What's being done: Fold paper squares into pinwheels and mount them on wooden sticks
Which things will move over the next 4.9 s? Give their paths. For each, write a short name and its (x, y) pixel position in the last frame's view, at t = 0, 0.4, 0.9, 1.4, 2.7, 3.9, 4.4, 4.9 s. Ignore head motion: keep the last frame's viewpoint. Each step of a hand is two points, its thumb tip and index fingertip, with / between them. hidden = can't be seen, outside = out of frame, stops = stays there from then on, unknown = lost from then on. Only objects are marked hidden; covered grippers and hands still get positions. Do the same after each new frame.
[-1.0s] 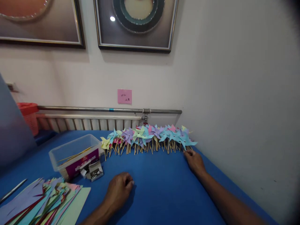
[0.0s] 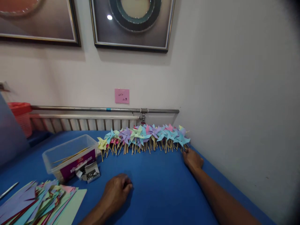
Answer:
purple paper square: (18, 201) (18, 201) (18, 201) (18, 201) (18, 201) outside (121, 172) (134, 169)
left hand: (128, 184)/(129, 188) (128, 186)/(130, 189) (129, 186)/(130, 189) (128, 186)/(130, 189) outside/(16, 218) outside (115, 169)/(110, 175) (130, 164)/(125, 167)

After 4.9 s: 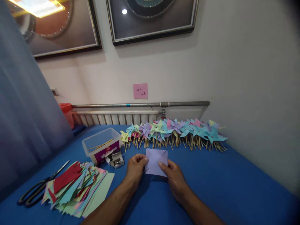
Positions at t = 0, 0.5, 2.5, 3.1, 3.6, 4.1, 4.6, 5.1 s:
left hand: (151, 157)/(146, 160) (152, 160)/(147, 162) (151, 167)/(155, 167) (157, 164)/(153, 167) (153, 160)/(150, 166) (154, 162)/(151, 167) (154, 162)/(151, 166) (155, 164)/(151, 167)

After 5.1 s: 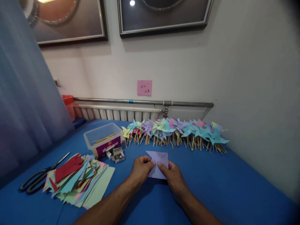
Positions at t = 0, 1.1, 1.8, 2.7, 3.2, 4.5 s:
right hand: (156, 161)/(154, 160) (164, 155)/(159, 158) (157, 160)/(158, 163) stops

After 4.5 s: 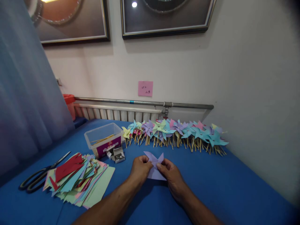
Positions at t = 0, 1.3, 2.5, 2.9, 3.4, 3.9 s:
left hand: (153, 163)/(149, 165) (155, 162)/(150, 165) (158, 163)/(152, 166) (159, 164)/(152, 166) (158, 160)/(152, 166) (158, 159)/(152, 166)
right hand: (156, 163)/(155, 163) (155, 164)/(155, 164) (156, 159)/(157, 166) stops

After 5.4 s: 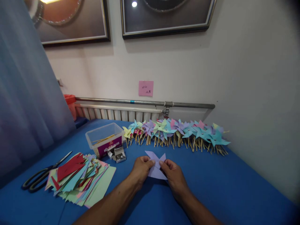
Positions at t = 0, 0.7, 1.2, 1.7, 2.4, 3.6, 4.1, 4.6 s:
purple paper square: (157, 165) (159, 167) (158, 167) (160, 166) (161, 166) (152, 161) stops
left hand: (157, 160)/(152, 164) (160, 162)/(154, 166) (157, 162)/(153, 165) (156, 165)/(155, 163) (158, 163)/(155, 164) (153, 159)/(148, 160) (154, 160)/(149, 161) (155, 161)/(150, 163)
right hand: (158, 159)/(163, 168) (157, 161)/(156, 162) (158, 161)/(156, 162) (160, 160)/(159, 161) (159, 160)/(159, 161) (155, 171)/(151, 167) (156, 163)/(156, 170) (155, 164)/(159, 172)

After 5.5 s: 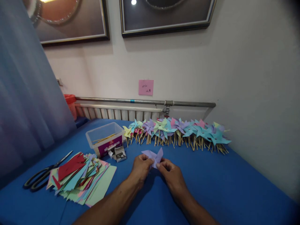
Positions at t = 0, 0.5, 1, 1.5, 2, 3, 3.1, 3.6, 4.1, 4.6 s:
purple paper square: (154, 158) (155, 158) (156, 160) (158, 163) stops
left hand: (155, 159)/(152, 161) (155, 160)/(152, 161) (157, 160)/(153, 163) (159, 164)/(155, 165) (158, 161)/(155, 163) (159, 163)/(154, 166) (160, 163)/(154, 166) (144, 157)/(144, 159) (120, 154)/(120, 154) (122, 157)/(123, 157)
right hand: (156, 162)/(159, 170) (157, 163)/(158, 170) (158, 161)/(158, 162) (157, 162)/(155, 160) (159, 161)/(158, 160) stops

